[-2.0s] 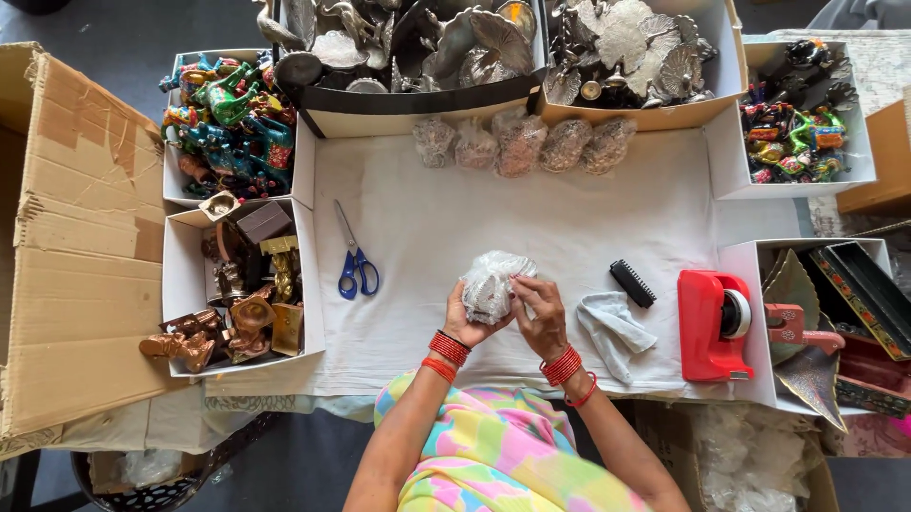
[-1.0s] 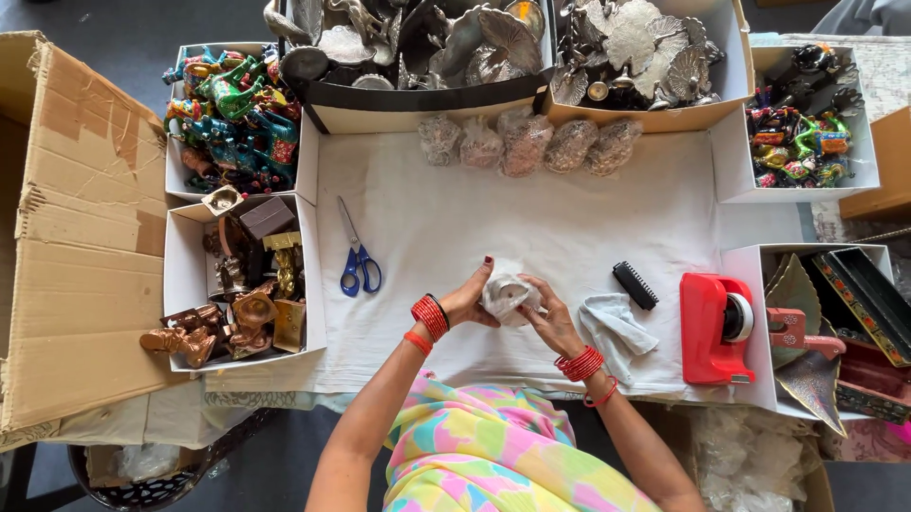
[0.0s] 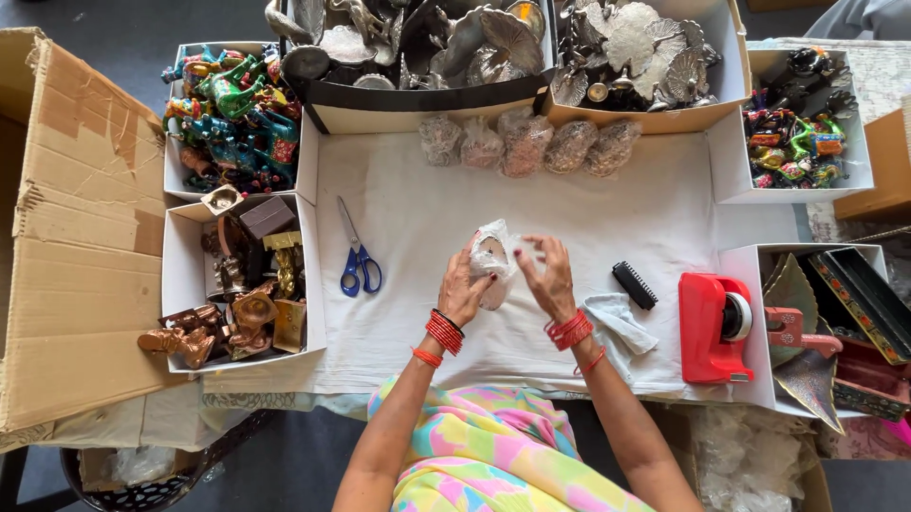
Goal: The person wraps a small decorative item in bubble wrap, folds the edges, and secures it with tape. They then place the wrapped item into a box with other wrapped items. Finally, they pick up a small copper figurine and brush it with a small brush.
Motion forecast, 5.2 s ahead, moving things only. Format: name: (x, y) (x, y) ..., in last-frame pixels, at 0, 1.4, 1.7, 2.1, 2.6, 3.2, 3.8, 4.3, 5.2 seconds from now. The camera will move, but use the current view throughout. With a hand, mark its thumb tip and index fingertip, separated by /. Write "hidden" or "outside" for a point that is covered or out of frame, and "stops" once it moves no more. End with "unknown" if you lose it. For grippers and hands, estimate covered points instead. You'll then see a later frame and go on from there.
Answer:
bubble-wrapped decorative item: (492, 260) (494, 257) (496, 258) (501, 262) (506, 257) (497, 257) (498, 256) (497, 256) (511, 276)
left hand: (494, 277)/(476, 232) (501, 295)/(508, 250) (502, 293)/(510, 255) (504, 281)/(506, 244) (509, 283)/(522, 257) (497, 277)/(501, 247) (498, 277)/(501, 247) (498, 276)/(500, 248) (501, 272)/(492, 247)
right hand: (515, 255)/(525, 239) (520, 277)/(510, 268) (517, 292)/(510, 276) (654, 348)/(665, 336) (751, 389)/(757, 388) (748, 378)/(746, 375) (742, 407)/(739, 407) (730, 396)/(726, 393) (521, 307)/(519, 303)

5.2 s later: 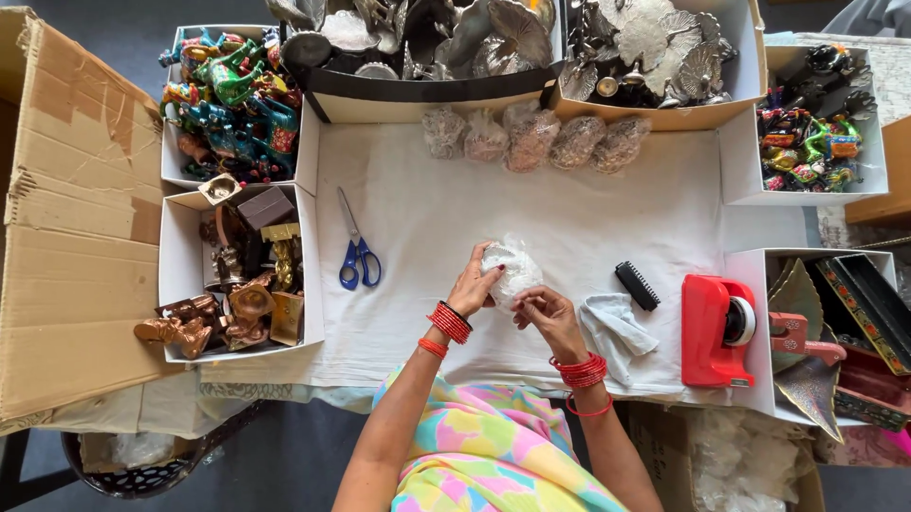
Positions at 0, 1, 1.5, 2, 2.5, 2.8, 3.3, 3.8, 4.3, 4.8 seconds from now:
bubble-wrapped decorative item: (511, 272) (508, 277) (511, 282) (538, 294) (539, 287) (533, 288) (510, 250) stops
left hand: (501, 267)/(491, 242) (499, 278)/(490, 249) (503, 277)/(490, 252) (528, 297)/(519, 267) (539, 278)/(531, 248) (534, 277)/(532, 250) (520, 270)/(527, 244) (515, 289)/(528, 253) (523, 285)/(536, 272) (527, 298)/(536, 289)
right hand: (522, 303)/(519, 300) (511, 289)/(512, 283) (507, 291)/(540, 272) (531, 306)/(562, 292) (546, 311)/(593, 292) (744, 384)/(764, 393) (756, 377)/(754, 371) (744, 367)/(743, 366) (744, 407)/(738, 407) (721, 393)/(716, 394)

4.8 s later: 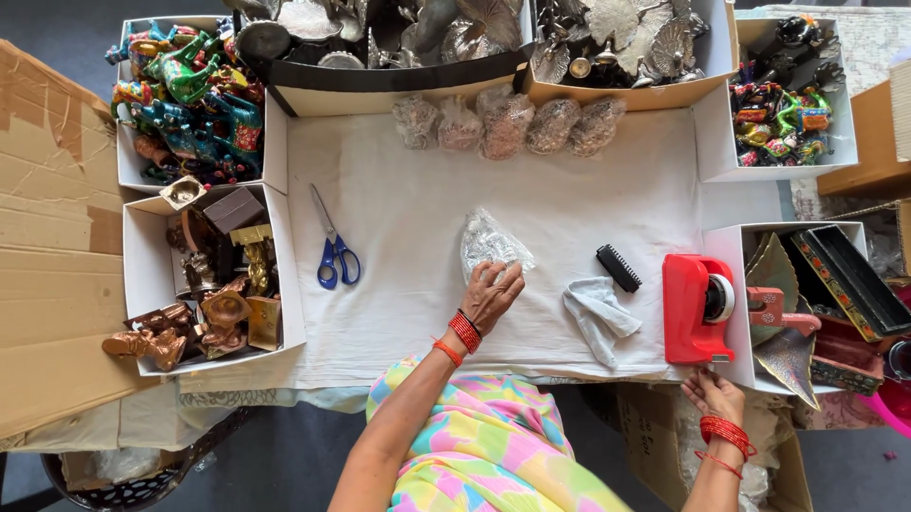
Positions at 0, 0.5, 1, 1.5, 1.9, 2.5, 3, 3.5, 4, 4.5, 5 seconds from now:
strip of clear tape: (710, 368) (672, 386) (562, 302) (522, 284) (541, 296) (532, 285) (517, 287) (514, 285) (504, 282) (516, 285) (523, 287)
left hand: (509, 287)/(517, 277) (510, 289)/(516, 286) (507, 286)/(520, 279) (505, 289)/(518, 280) (509, 287)/(522, 279) (507, 287)/(521, 277) (491, 289)/(504, 279) (490, 294)/(504, 284) (489, 295)/(497, 294) (521, 298)/(514, 289) (520, 299)/(518, 287)
right hand: (703, 368)/(699, 370) (681, 385)/(677, 383) (581, 293)/(573, 292) (543, 290)/(535, 286) (552, 303)/(551, 291) (550, 303)/(544, 287) (539, 304)/(535, 289) (520, 310)/(523, 266) (526, 298)/(518, 270) (528, 299)/(526, 281) (530, 294)/(527, 285)

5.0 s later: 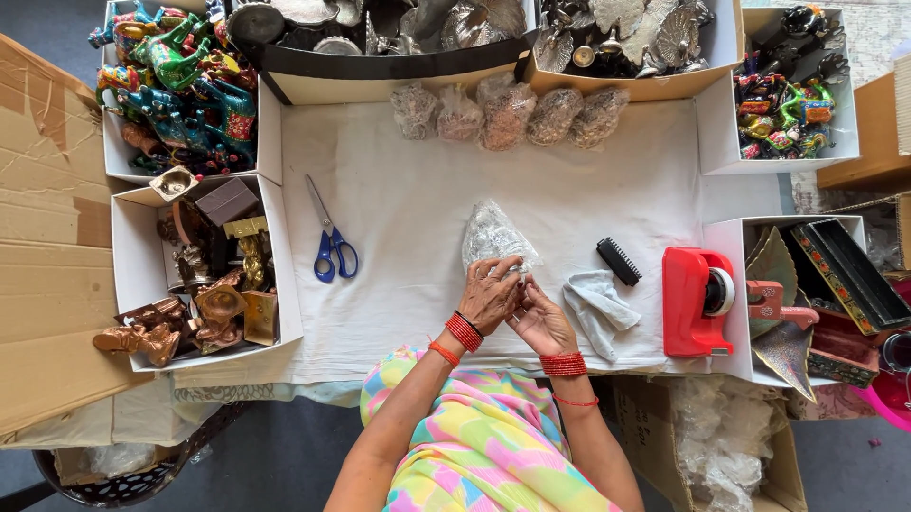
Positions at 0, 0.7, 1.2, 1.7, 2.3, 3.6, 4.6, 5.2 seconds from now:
strip of clear tape: (524, 280) (535, 292) (559, 311) (543, 294) (530, 295) (516, 304) (564, 281) (549, 294)
left hand: (521, 293)/(519, 280) (533, 303)/(534, 288) (555, 328)/(541, 303) (538, 293)/(535, 287) (529, 293)/(524, 287) (498, 286)/(510, 289) (567, 274)/(573, 266) (545, 265)/(558, 255)
right hand: (531, 287)/(527, 278) (541, 298)/(536, 287) (572, 308)/(571, 301) (559, 299)/(557, 294) (546, 301)/(539, 292) (534, 316)/(522, 314) (559, 300)/(556, 289) (547, 303)/(549, 301)

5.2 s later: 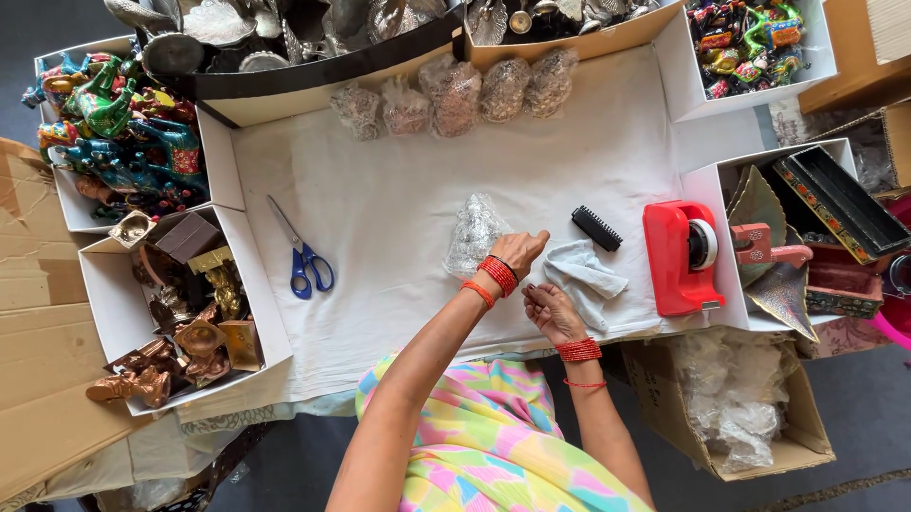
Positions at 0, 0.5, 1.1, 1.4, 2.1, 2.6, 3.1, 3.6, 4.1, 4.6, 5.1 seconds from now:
bubble-wrapped decorative item: (478, 236) (478, 236) (491, 241) (483, 243) (476, 242) (495, 239) (498, 238) (500, 241) (456, 228) (460, 229) (468, 236)
strip of clear tape: (535, 279) (529, 284) (519, 293) (515, 293) (506, 285) hidden hidden hidden hidden hidden hidden
left hand: (527, 250)/(538, 239) (520, 255)/(533, 245) (503, 232)/(465, 200) (489, 252)/(432, 263) (477, 246)/(443, 255) (477, 253)/(494, 251) (478, 261)/(479, 237) (491, 272)/(482, 228) (453, 252)/(451, 224) (454, 253)/(455, 233) (454, 254)/(473, 238)
right hand: (534, 288)/(537, 285) (529, 291)/(533, 289) (526, 298)/(527, 295) (521, 301)/(524, 295) (510, 291)/(513, 281) (518, 282)/(531, 268) (516, 289)/(538, 262) (516, 279)/(560, 241) (500, 276)/(551, 229) (498, 278)/(515, 278) (500, 279)/(505, 273)

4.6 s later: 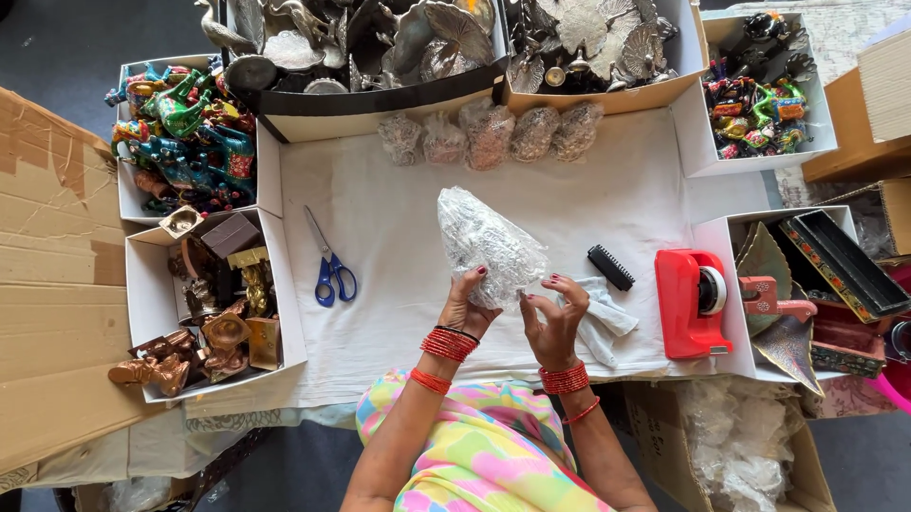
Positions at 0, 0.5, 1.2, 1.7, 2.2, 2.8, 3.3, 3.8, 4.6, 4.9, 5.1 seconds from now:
bubble-wrapped decorative item: (488, 247) (495, 254) (493, 261) (488, 261) (493, 261) (493, 258) (483, 259) (465, 260) (381, 224) (324, 200) (313, 188)
left hand: (479, 271)/(479, 254) (479, 271)/(496, 261) (479, 277)/(487, 268) (484, 282)/(476, 268) (486, 282)/(488, 257) (494, 297)/(462, 254) (489, 301)/(452, 244) (468, 299)/(435, 249) (377, 262)/(350, 224) (329, 233)/(297, 198) (313, 216)/(285, 181)
right hand: (518, 298)/(536, 297) (521, 298)/(527, 291) (520, 309)/(514, 306) (530, 319)/(523, 313) (537, 302)/(536, 295) (548, 305)/(561, 284) (534, 288)/(519, 268) (525, 286)/(543, 244) (425, 224)/(411, 224) (344, 218)/(347, 197) (333, 206)/(335, 176)

